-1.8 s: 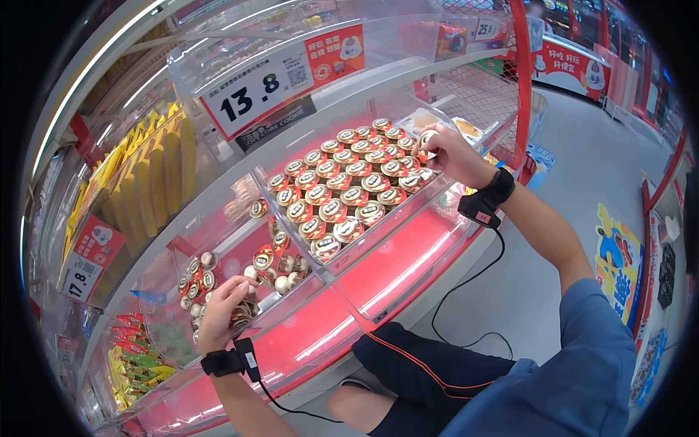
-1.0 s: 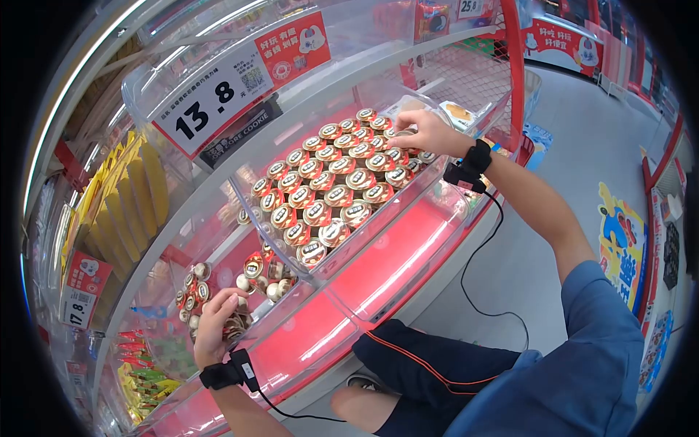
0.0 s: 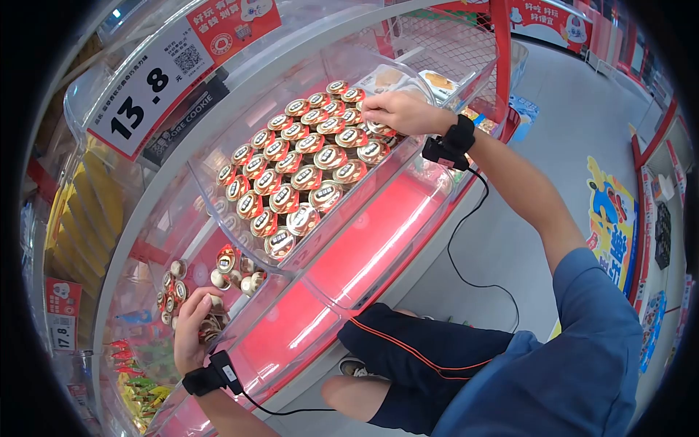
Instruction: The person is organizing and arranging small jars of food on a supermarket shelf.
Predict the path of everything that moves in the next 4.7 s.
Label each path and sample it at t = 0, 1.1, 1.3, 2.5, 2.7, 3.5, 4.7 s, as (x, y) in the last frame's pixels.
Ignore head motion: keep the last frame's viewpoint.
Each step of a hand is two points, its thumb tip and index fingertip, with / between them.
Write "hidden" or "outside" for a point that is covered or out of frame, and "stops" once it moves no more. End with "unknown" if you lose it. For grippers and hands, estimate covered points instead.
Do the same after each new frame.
small red cup with gold lid: hidden (213, 305) (208, 304) (186, 315) (185, 311) (382, 88) (364, 116)
small red cup with gold lid: hidden hidden hidden hidden (198, 310) (192, 324) (195, 323)
left hand: (206, 295)/(217, 295) (224, 319)/(220, 296) (218, 316)/(216, 295) (172, 292)/(180, 289) (178, 292)/(181, 292) (181, 293)/(186, 296) (184, 294)/(191, 292)
right hand: (366, 117)/(369, 118) (371, 114)/(368, 115) (372, 111)/(371, 110) (196, 335)/(192, 316) (191, 323)/(185, 298) (388, 84)/(367, 79) (369, 112)/(362, 110)

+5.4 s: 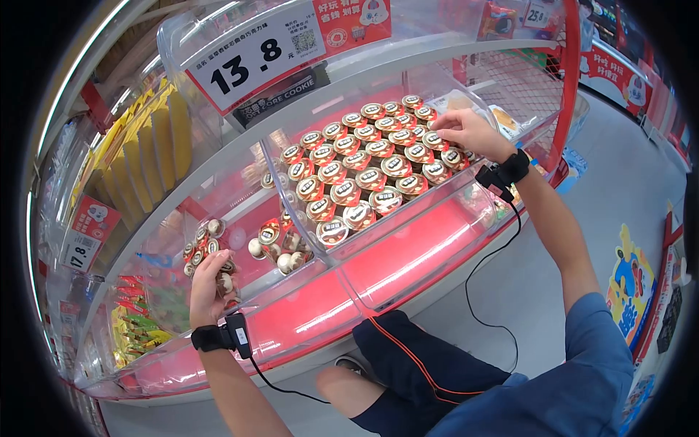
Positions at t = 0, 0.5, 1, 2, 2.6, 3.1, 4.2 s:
small red cup with gold lid: (224, 284) (223, 283) (212, 249) (427, 107) (418, 121) (418, 126) hidden
small red cup with gold lid: hidden hidden (222, 280) (225, 278) (227, 278) (226, 279) (216, 259)
left hand: (223, 253)/(230, 253) (209, 242)/(229, 260) (190, 244)/(224, 252) (224, 262)/(229, 249) (225, 263)/(232, 252) (226, 262)/(233, 251) (204, 248)/(213, 244)
right hand: (439, 133)/(435, 131) (420, 162)/(413, 146) (214, 257)/(216, 246) (429, 107)/(425, 106) (417, 122)/(417, 122) (423, 124)/(419, 121) (216, 273)/(208, 248)

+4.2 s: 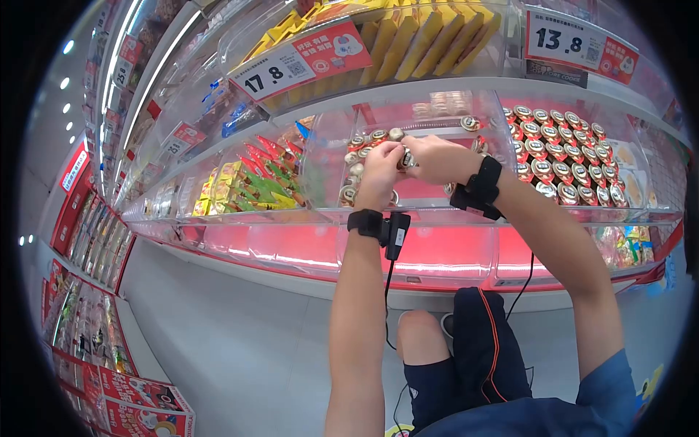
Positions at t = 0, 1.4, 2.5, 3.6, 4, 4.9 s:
small red cup with gold lid: (407, 160) hidden (647, 263) hidden hidden hidden
left hand: (401, 145)/(409, 147) (430, 213)/(433, 200) (435, 187)/(426, 173) (481, 202)/(474, 172) (477, 201)/(482, 163) (486, 192)/(486, 159)
right hand: (405, 171)/(404, 147) (639, 236)/(639, 218) (647, 271)/(650, 253) (634, 279)/(634, 266) (635, 277)/(637, 264) (635, 268)/(636, 255)

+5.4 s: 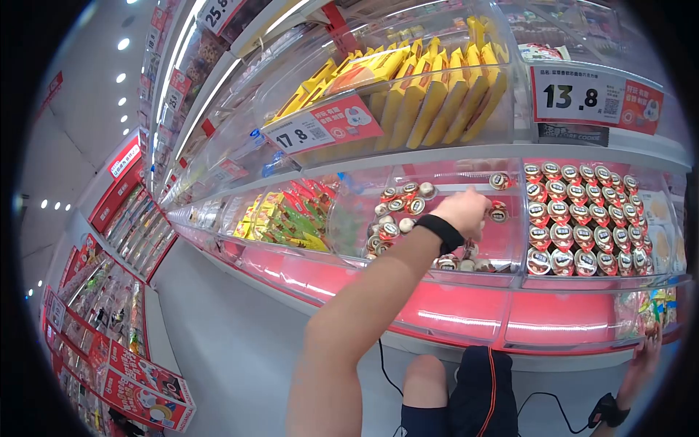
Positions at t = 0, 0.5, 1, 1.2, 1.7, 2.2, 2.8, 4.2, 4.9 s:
small red cup with gold lid: (652, 330) (659, 330) (671, 274) (656, 222) (632, 178) (626, 187) (626, 191) hidden hidden
small red cup with gold lid: hidden hidden hidden hidden hidden hidden hidden (454, 237) (638, 178)
small red cup with gold lid: hidden (443, 220) (433, 219) (434, 220) (432, 219) (434, 220) (436, 220) (426, 217) (430, 218)
handful of small red cups with gold lids: hidden (442, 245) (436, 242) (437, 243) (437, 242) (438, 243) (440, 243) (430, 242) (429, 240)
left hand: (475, 237)/(483, 213) (450, 224)/(447, 215) (440, 220)/(442, 213) (441, 220)/(443, 213) (439, 223)/(440, 216) (443, 221)/(444, 215) (444, 221)/(445, 216) (438, 215)/(440, 212) (436, 214)/(440, 210)
right hand: (652, 342)/(657, 323) (658, 339)/(668, 317) (672, 276)/(670, 258) (657, 224)/(651, 218) (631, 177)/(630, 178) (625, 181)/(625, 185) (628, 188)/(627, 188) (452, 248)/(457, 229) (641, 172)/(634, 174)

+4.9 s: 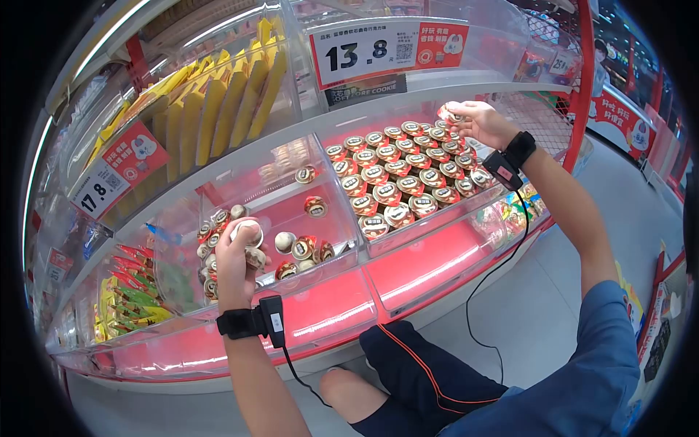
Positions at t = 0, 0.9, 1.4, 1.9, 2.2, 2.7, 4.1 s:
small red cup with gold lid: (451, 114) (431, 119) (431, 123) (427, 123) hidden hidden hidden
small red cup with gold lid: (247, 234) (250, 234) (250, 235) (249, 234) (249, 232) (240, 228) (533, 159)
right hand: (452, 108)/(445, 112) (429, 111)/(427, 116) (428, 119)/(427, 121) (436, 117)/(438, 116) (397, 187)/(383, 183) (263, 239)/(237, 226) (524, 159)/(524, 152)

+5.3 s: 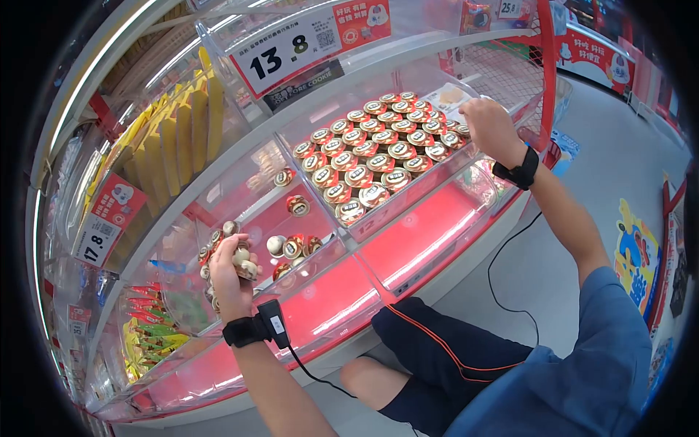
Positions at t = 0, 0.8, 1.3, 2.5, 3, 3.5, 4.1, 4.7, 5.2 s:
small red cup with gold lid: (240, 256) (239, 257) (238, 251) (222, 233) (396, 153) (453, 103) (444, 105) (442, 109) (438, 113)
left hand: (232, 237)/(244, 237) (231, 238)/(243, 237) (222, 233)/(240, 234) (211, 244)/(219, 233) (215, 246)/(226, 237) (220, 248)/(230, 239) stops
right hand: (470, 118)/(466, 114) (464, 130)/(472, 135) (288, 226)/(267, 218) (218, 239)/(226, 226) (400, 151)/(390, 124) (456, 107)/(445, 101) (451, 103)/(438, 99) (446, 106)/(441, 104) (446, 112)/(438, 112)

